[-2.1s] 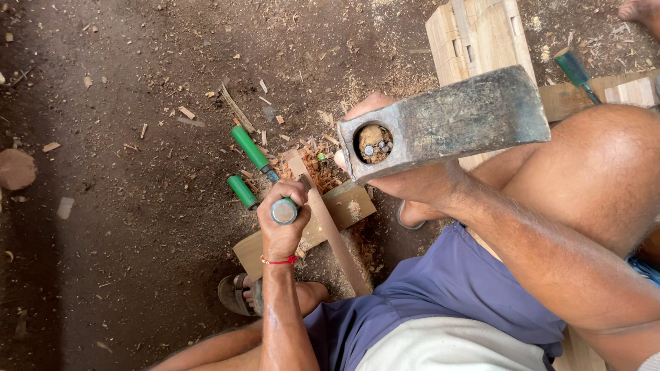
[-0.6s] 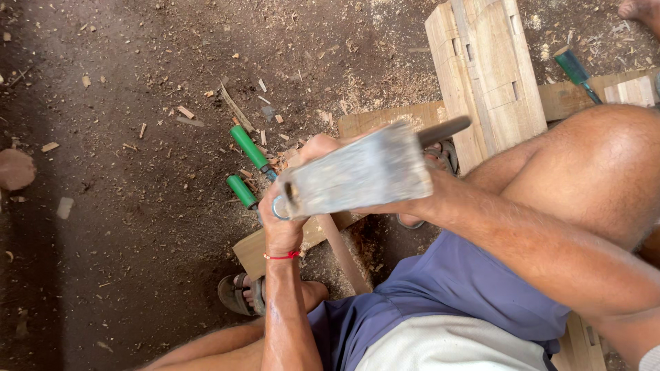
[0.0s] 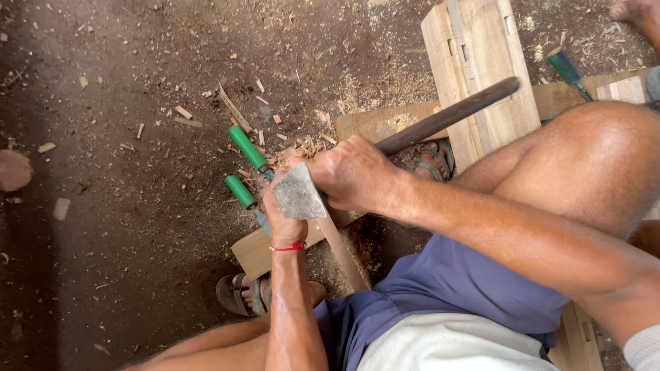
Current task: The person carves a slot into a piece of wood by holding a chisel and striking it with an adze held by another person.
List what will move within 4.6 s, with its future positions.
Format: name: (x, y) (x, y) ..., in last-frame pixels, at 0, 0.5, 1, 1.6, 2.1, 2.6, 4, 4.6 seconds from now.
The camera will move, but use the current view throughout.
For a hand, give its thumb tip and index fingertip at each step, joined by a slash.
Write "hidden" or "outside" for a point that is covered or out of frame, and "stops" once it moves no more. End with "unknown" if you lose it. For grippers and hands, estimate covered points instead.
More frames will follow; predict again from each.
steel adze with dark wooden handle: (382, 149) (344, 185) (384, 157) (414, 113) (405, 113) (377, 147) (375, 164) (371, 151)
green-handled chisel with wide dark blade: hidden hidden hidden (263, 181) (287, 196) (296, 192) (301, 181) (284, 182)
left hand: (304, 175)/(301, 169) (315, 178)/(310, 172) (309, 167)/(307, 162) (286, 178)/(267, 169) (309, 199)/(298, 190) (318, 193)/(307, 181) (315, 179)/(311, 172) (304, 189)/(293, 175)
right hand: (313, 182)/(310, 172) (299, 198)/(297, 170) (317, 183)/(306, 156) (335, 148)/(348, 128) (339, 156)/(349, 141) (327, 173)/(330, 151) (327, 190)/(335, 170) (325, 177)/(338, 160)

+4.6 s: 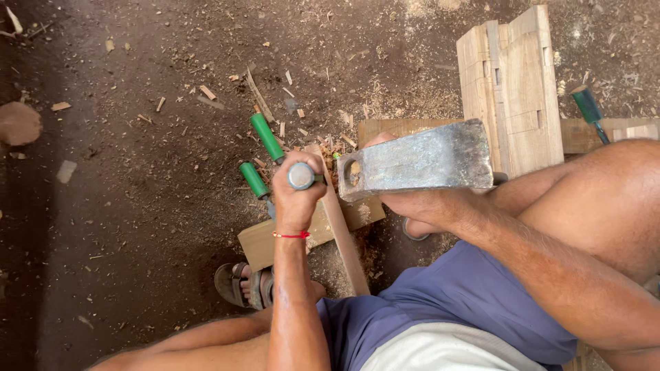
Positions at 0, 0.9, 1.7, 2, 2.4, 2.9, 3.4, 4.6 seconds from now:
steel adze with dark wooden handle: (415, 161) (379, 183) (456, 143) (451, 119) (444, 116) (453, 138) (412, 163) (419, 170)
green-handled chisel with wide dark blade: (304, 176) (308, 166) (305, 185) (269, 173) (297, 152) (313, 152) (318, 145) (323, 211)
left hand: (324, 186)/(316, 171) (337, 175)/(332, 170) (335, 178)/(329, 168) (307, 164)/(292, 156) (329, 175)/(319, 165) (334, 178)/(329, 167) (338, 171)/(329, 162) (344, 180)/(336, 162)
right hand: (362, 180)/(376, 164) (336, 187)/(353, 172) (372, 146)/(390, 132) (390, 122)/(406, 114) (384, 128)/(396, 122) (365, 153)/(381, 126) (360, 179)/(362, 154) (342, 181)/(344, 169)

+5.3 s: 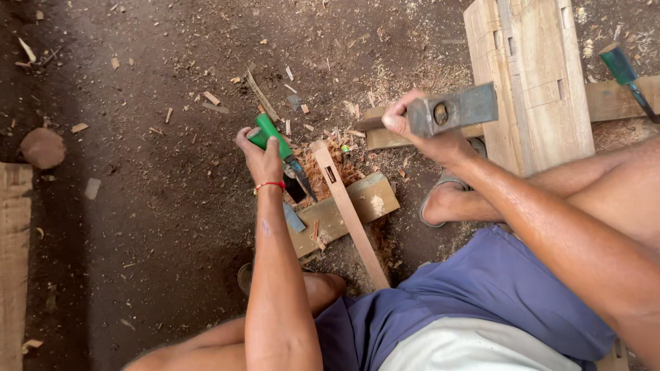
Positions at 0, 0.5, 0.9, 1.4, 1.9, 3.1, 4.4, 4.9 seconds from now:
steel adze with dark wooden handle: (438, 112) (444, 117) (442, 114) (442, 107) (590, 25) (434, 164) (443, 160) (443, 142)
green-handled chisel with narrow blade: (285, 153) (285, 153) (282, 143) (280, 127) (306, 194) (344, 190) (337, 183) (334, 187)
left hand: (271, 138)/(247, 128) (289, 141)/(262, 133) (288, 145)/(256, 133) (281, 109)/(261, 98) (337, 173)/(321, 170) (372, 189)/(370, 172) (370, 186)/(359, 171) (380, 193)/(366, 171)
right hand: (387, 122)/(394, 121) (395, 121)/(398, 120) (394, 118)/(398, 116) (393, 120)/(396, 121) (475, 67)/(491, 64) (384, 170)/(388, 171) (373, 177)/(375, 144) (366, 201)/(352, 173)

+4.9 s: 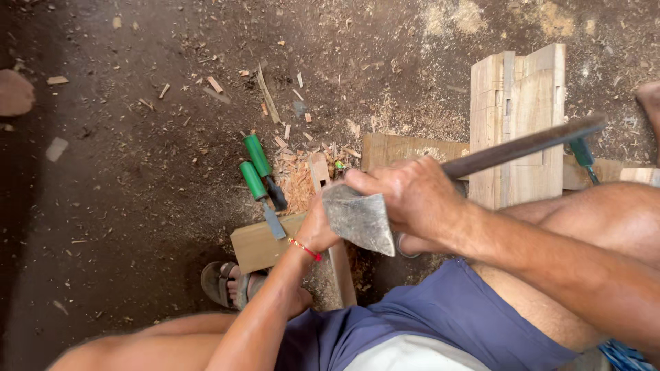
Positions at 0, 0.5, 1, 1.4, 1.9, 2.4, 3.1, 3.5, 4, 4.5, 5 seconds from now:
steel adze with dark wooden handle: (443, 173) (561, 102) (533, 109) (635, 93) outside outside (466, 177) (423, 193) (433, 200) (447, 178) (445, 175)
green-handled chisel with narrow blade: (336, 186) (334, 169) (318, 184) (385, 174) (398, 170) (401, 167) hidden hidden hidden (325, 188) (333, 167)
left hand: (368, 214)/(359, 191) (349, 187)/(337, 144) (342, 200)/(340, 187) (391, 192)/(413, 165) (398, 188)/(418, 162) (400, 187)/(420, 162) (383, 192)/(409, 157) (375, 193)/(377, 162) (362, 198)/(356, 161) (342, 202)/(348, 173) (366, 183)/(366, 148)
right hand: (359, 216)/(354, 184) (443, 146)/(456, 112) (424, 157)/(444, 122) (534, 100)/(562, 85) (604, 90)/(639, 101) (579, 98)/(606, 91) (414, 175)/(417, 154) (380, 195)/(380, 174) (363, 210)/(364, 192) (360, 179)/(372, 199) (392, 196)/(386, 183)

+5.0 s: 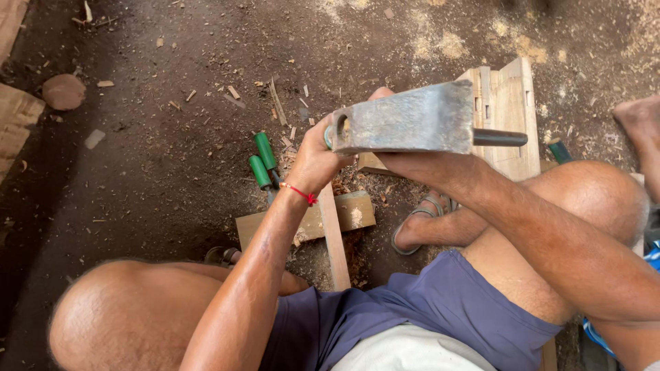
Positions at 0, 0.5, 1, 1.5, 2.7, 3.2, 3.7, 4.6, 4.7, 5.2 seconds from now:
steel adze with dark wooden handle: (412, 123) (431, 110) (404, 116) (388, 140) (420, 153) (425, 155) (437, 152) (428, 153) (397, 167) (421, 152)
green-handled chisel with narrow blade: (329, 138) (300, 166) (294, 169) hidden hidden hidden (318, 157) (319, 161) (320, 161) (324, 162)
left hand: (357, 152)/(356, 122) (312, 174)/(301, 156) (308, 178)/(295, 164) (349, 163)/(332, 137) (348, 166)/(345, 157) (347, 169)/(339, 147) (347, 162)/(341, 147) (349, 165)/(341, 155) (345, 167)/(338, 157) (349, 173)/(341, 163)
right hand: (373, 146)/(367, 129) (368, 127)/(377, 119) (354, 132)/(359, 126) (355, 156)/(354, 150) (340, 171)/(351, 155) (355, 167)/(358, 154) (371, 157)/(375, 152) (345, 164)/(368, 156) (349, 164)/(370, 160) (344, 160)/(354, 152)

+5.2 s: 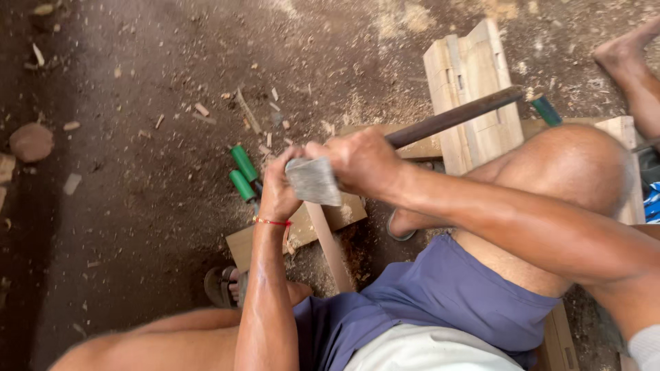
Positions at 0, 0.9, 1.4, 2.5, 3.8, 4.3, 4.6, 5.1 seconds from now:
steel adze with dark wooden handle: (387, 141) (394, 140) (390, 143) (410, 117) (418, 112) (408, 118) (419, 125) (414, 104)
green-handled chisel with narrow blade: (292, 168) (293, 164) (294, 162) (299, 179) (316, 186) (248, 161) (260, 173) (266, 178)
left hand: (319, 174)/(309, 166) (318, 172)/(312, 163) (319, 170)/(311, 160) (321, 172)/(309, 165) (328, 173)/(316, 170) (240, 110)/(219, 118) (242, 133)/(229, 138) (302, 196)/(306, 220)
right hand: (309, 164)/(318, 154) (310, 172)/(325, 156) (307, 165)/(325, 156) (351, 131)/(365, 117) (369, 122)/(376, 108) (352, 132)/(355, 120) (364, 138)/(366, 125) (378, 114)/(385, 100)

